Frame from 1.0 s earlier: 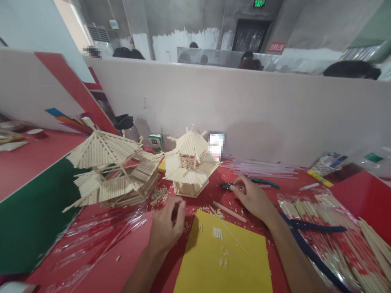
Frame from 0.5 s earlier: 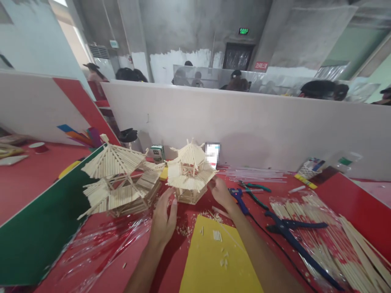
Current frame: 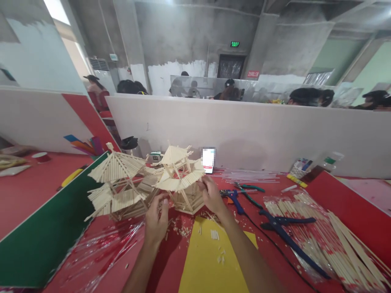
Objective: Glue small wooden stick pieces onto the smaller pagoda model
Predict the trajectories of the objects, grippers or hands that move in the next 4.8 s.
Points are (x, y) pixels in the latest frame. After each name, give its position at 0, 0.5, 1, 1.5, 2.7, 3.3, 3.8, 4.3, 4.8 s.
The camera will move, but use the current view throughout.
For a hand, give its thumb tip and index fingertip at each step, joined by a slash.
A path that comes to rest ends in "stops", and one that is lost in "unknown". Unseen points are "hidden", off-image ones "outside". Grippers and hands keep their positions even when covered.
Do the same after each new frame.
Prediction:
left hand: (166, 201)/(167, 196) (168, 204)/(171, 200) (178, 210)/(181, 200) (173, 207)/(173, 201) (177, 207)/(178, 198) (178, 206)/(179, 198) (167, 207)/(168, 208) (177, 208)/(177, 201) (178, 207)/(179, 203)

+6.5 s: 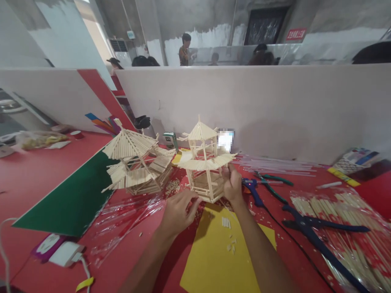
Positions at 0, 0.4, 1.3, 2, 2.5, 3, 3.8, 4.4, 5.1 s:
left hand: (199, 201)/(200, 201) (200, 200)/(199, 202) (196, 193)/(195, 191) (195, 192)/(194, 191) (196, 191)/(196, 190) (195, 192)/(193, 191) (198, 192)/(196, 189) stops
right hand: (225, 168)/(221, 173) (222, 171)/(219, 175) (219, 168)/(216, 169) stops

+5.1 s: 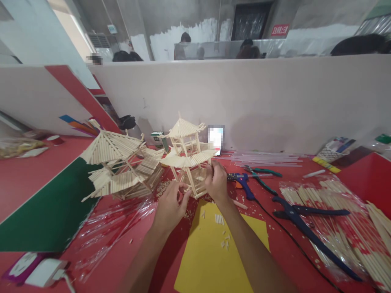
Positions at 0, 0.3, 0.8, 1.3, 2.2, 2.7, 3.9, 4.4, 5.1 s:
smaller wooden stick pagoda model: (188, 158) (188, 159) (190, 159) (211, 152) (191, 157) (184, 160) (186, 154) stops
left hand: (189, 192)/(187, 189) (189, 192)/(187, 189) (185, 194)/(180, 192) (167, 190)/(169, 189) (184, 202)/(184, 188) (186, 198)/(186, 188) (178, 196)/(191, 188) (182, 193)/(188, 187) (186, 183)/(191, 182)
right hand: (209, 166)/(206, 166) (209, 166)/(206, 166) (211, 166)/(208, 167) (228, 164)/(224, 165) (214, 163)/(212, 168) (207, 165)/(202, 164) (203, 163)/(202, 169) (204, 162)/(204, 169) (205, 163)/(205, 170)

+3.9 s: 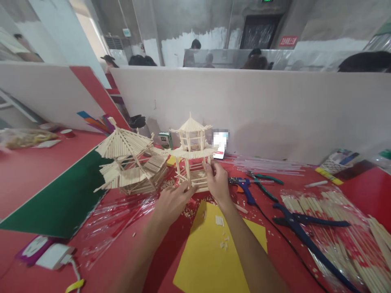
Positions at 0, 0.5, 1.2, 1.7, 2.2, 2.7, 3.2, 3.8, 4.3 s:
smaller wooden stick pagoda model: (192, 155) (194, 154) (193, 154) (195, 154) (195, 155) (195, 154) (199, 151) (201, 148) (206, 148)
left hand: (182, 194)/(195, 188) (186, 192)/(192, 186) (190, 183)/(195, 182) (192, 193)/(193, 192) (185, 199)/(197, 191) (202, 207)/(206, 207) (209, 199)/(207, 197) (177, 202)/(178, 208) (184, 192)/(181, 198)
right hand: (208, 164)/(206, 170) (209, 164)/(208, 171) (209, 164)/(209, 172) (210, 164)/(210, 171) (208, 163)/(207, 169) (209, 164)/(209, 170) (212, 161)/(211, 168) (216, 160)/(215, 167) (221, 159)/(220, 167)

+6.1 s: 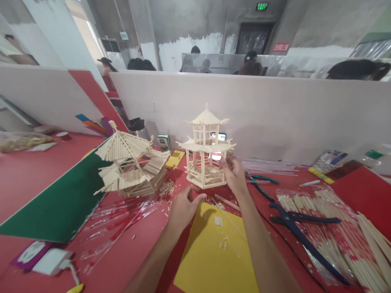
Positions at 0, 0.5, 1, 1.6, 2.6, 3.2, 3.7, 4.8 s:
smaller wooden stick pagoda model: (206, 150) (206, 149) (211, 146) (216, 144) (224, 149) (188, 158) (187, 161) (192, 164)
left hand: (204, 195)/(199, 193) (185, 189)/(188, 197) (182, 202)/(178, 210) (174, 199)/(173, 204) (186, 194)/(187, 197) (182, 176)/(178, 172) (178, 174)/(176, 179) (182, 178)/(179, 180)
right hand: (222, 159)/(221, 168) (222, 159)/(222, 167) (227, 157)/(226, 165) (231, 156)/(229, 164) (243, 159)/(239, 165) (199, 172)/(198, 170) (197, 183)/(195, 179) (215, 185)/(220, 180)

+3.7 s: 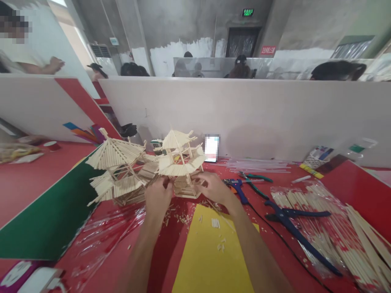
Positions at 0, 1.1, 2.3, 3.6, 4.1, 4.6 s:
smaller wooden stick pagoda model: (181, 164) (186, 168) (190, 161) (198, 169) (191, 169) (190, 168)
left hand: (173, 179)/(171, 184) (177, 182)/(174, 185) (179, 175)/(178, 178) (180, 183)/(182, 185) (176, 186)/(177, 188) (178, 186)/(179, 188)
right hand: (192, 187)/(190, 183) (211, 187)/(215, 182) (212, 181)/(209, 180) unknown

